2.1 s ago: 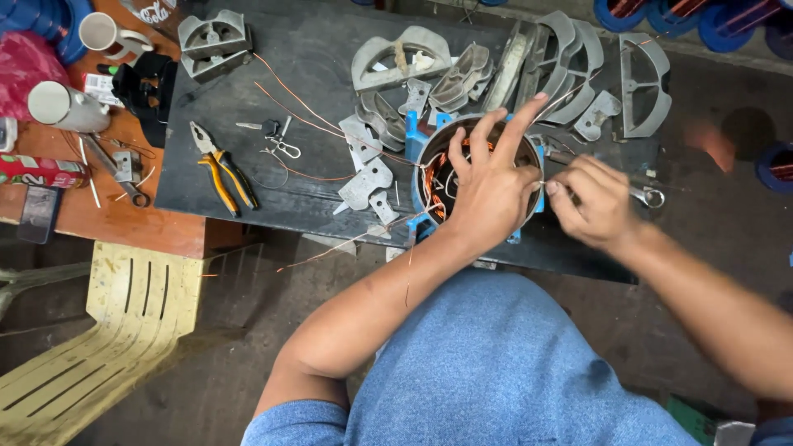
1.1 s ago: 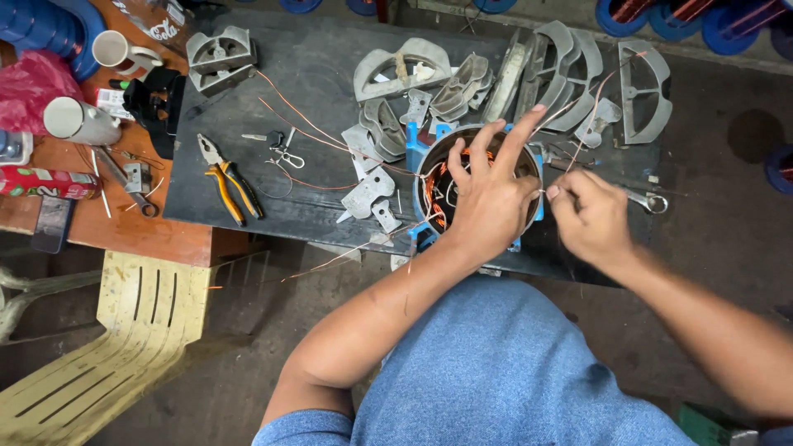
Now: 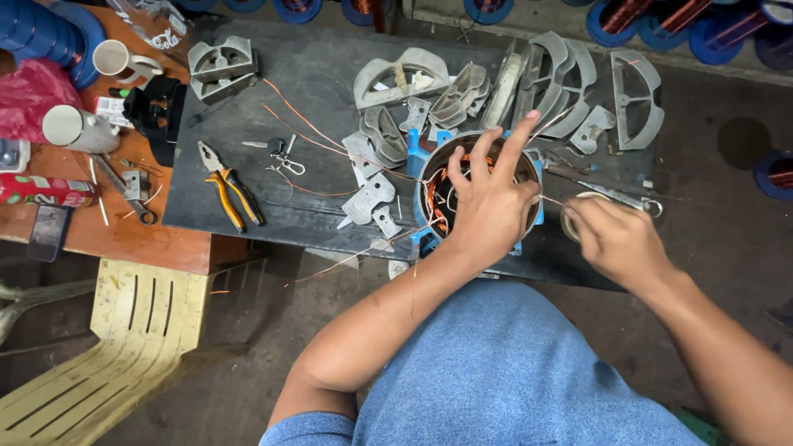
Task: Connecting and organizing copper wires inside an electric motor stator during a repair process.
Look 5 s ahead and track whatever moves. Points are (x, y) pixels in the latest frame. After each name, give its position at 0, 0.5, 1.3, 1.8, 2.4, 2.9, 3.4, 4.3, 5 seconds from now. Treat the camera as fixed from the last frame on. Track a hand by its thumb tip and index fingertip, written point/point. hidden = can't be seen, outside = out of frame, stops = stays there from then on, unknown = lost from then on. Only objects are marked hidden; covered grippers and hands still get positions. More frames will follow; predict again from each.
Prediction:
left hand: (531, 190)/(521, 215) (531, 193)/(526, 212) (524, 208)/(534, 188) (528, 221)/(514, 188) (533, 227)/(537, 197) (536, 232)/(541, 199) (501, 281)/(511, 268) (420, 236)/(418, 225) (389, 236)/(401, 229)
right hand: (574, 212)/(566, 207) (640, 260)/(627, 247) (787, 309)/(755, 289) (575, 201)/(571, 203) (579, 211)/(570, 213) (569, 213)/(558, 214) (644, 189)/(626, 173) (575, 202)/(566, 194) (581, 211)/(573, 206)

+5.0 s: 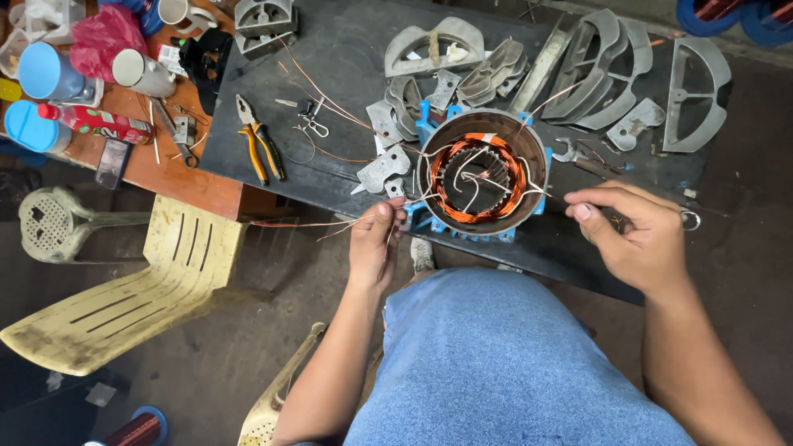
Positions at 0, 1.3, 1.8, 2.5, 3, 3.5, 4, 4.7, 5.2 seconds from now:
long copper lead wire pair with white sleeves: (365, 218) (349, 223) stops
thin bent copper lead wire with white sleeve: (475, 157) (477, 157) (471, 162) (466, 160) (458, 152) (464, 165) (474, 162) (491, 160) (490, 150)
left hand: (386, 205)/(402, 201) (415, 253)/(399, 226) (440, 251)/(433, 237) (458, 217)/(448, 187) (446, 227)/(450, 184) (466, 276)/(471, 259) (436, 197)/(443, 183) (477, 175)/(475, 168) (486, 184)/(487, 175)
right hand: (576, 204)/(569, 198) (495, 140)/(486, 143) (488, 170)/(487, 177) (487, 166)/(483, 172) (454, 137)/(442, 137) (472, 153)/(461, 158) (511, 157)/(500, 158) (513, 149)/(501, 146) (505, 156)/(494, 152)

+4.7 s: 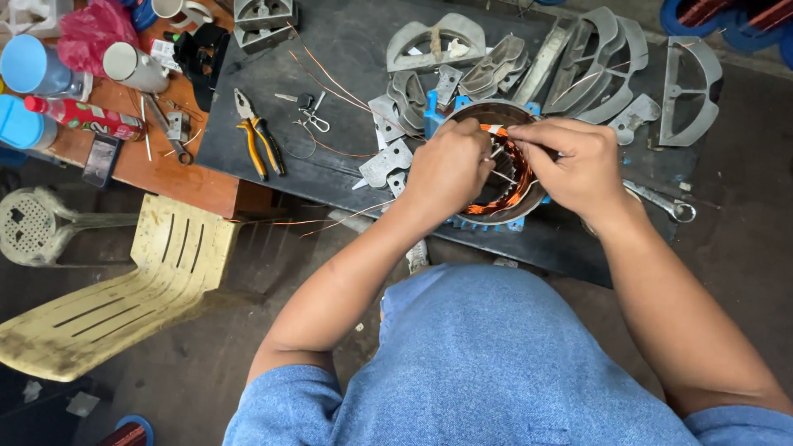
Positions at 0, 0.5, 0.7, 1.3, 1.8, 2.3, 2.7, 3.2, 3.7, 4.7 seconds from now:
thin bent copper lead wire with white sleeve: (498, 150) (497, 140) (500, 150) (506, 140) (496, 149) (495, 155) (526, 129) (563, 72) (512, 120) (517, 109)
left hand: (484, 165)/(482, 158) (493, 174)/(494, 165) (494, 168)/(489, 162) (508, 138)/(515, 142) (511, 81)/(538, 61) (484, 173)/(505, 125) (518, 144)/(529, 155) (505, 88)/(521, 101) (522, 91)/(535, 97) (511, 121)/(508, 140)
right hand: (522, 138)/(510, 134) (513, 145)/(502, 141) (511, 144)/(503, 138) (529, 151)/(512, 106) (503, 149)/(493, 145) (499, 157)/(490, 153) (544, 77)/(535, 86) (669, 74)/(670, 56) (492, 138)/(489, 146) (523, 86)/(512, 102)

